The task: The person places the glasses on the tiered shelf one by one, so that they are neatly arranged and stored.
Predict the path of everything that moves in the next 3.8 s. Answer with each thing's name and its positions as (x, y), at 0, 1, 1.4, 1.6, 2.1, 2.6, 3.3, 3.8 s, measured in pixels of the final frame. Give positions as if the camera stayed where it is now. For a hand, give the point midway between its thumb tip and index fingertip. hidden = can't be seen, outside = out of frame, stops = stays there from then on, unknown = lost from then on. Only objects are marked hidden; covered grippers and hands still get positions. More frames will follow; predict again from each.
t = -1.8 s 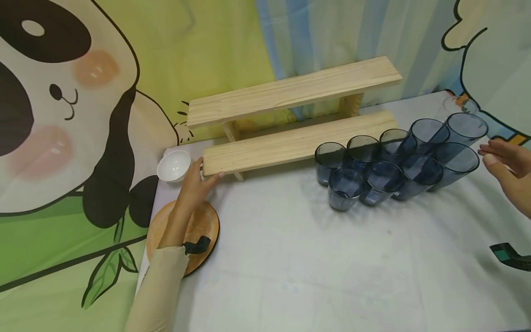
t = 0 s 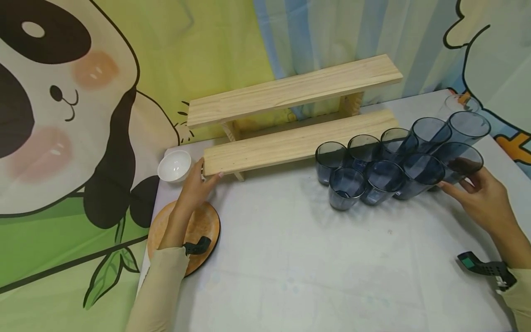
blue translucent glass: (455, 166) hidden hidden (443, 100) (376, 84) (327, 81) (268, 78) (235, 77)

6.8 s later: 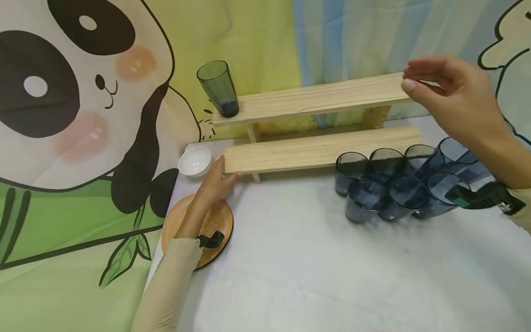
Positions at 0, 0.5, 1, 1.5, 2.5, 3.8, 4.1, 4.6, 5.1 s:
blue translucent glass: (441, 196) (441, 196) (441, 196) (443, 195) (444, 195) (491, 175) (491, 150) (430, 109) (370, 93)
right hand: (405, 75) (473, 150) (454, 193) (436, 199) (435, 200) (478, 180) (479, 154) (423, 117) (363, 101)

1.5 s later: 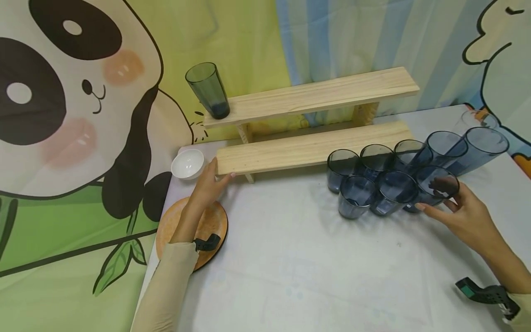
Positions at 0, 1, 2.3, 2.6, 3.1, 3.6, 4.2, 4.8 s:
blue translucent glass: (431, 189) (432, 189) (475, 168) (473, 144) (415, 106) (357, 91) (299, 80) (252, 80)
right hand: (425, 193) (424, 194) (464, 173) (463, 148) (409, 113) (350, 99) (295, 84) (251, 81)

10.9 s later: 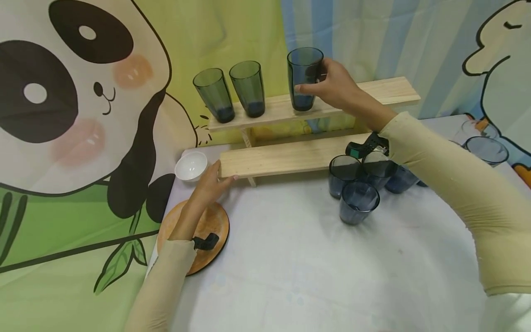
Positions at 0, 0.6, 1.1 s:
blue translucent glass: (304, 78) (290, 82) (289, 82)
right hand: (300, 78) (286, 81) (288, 77)

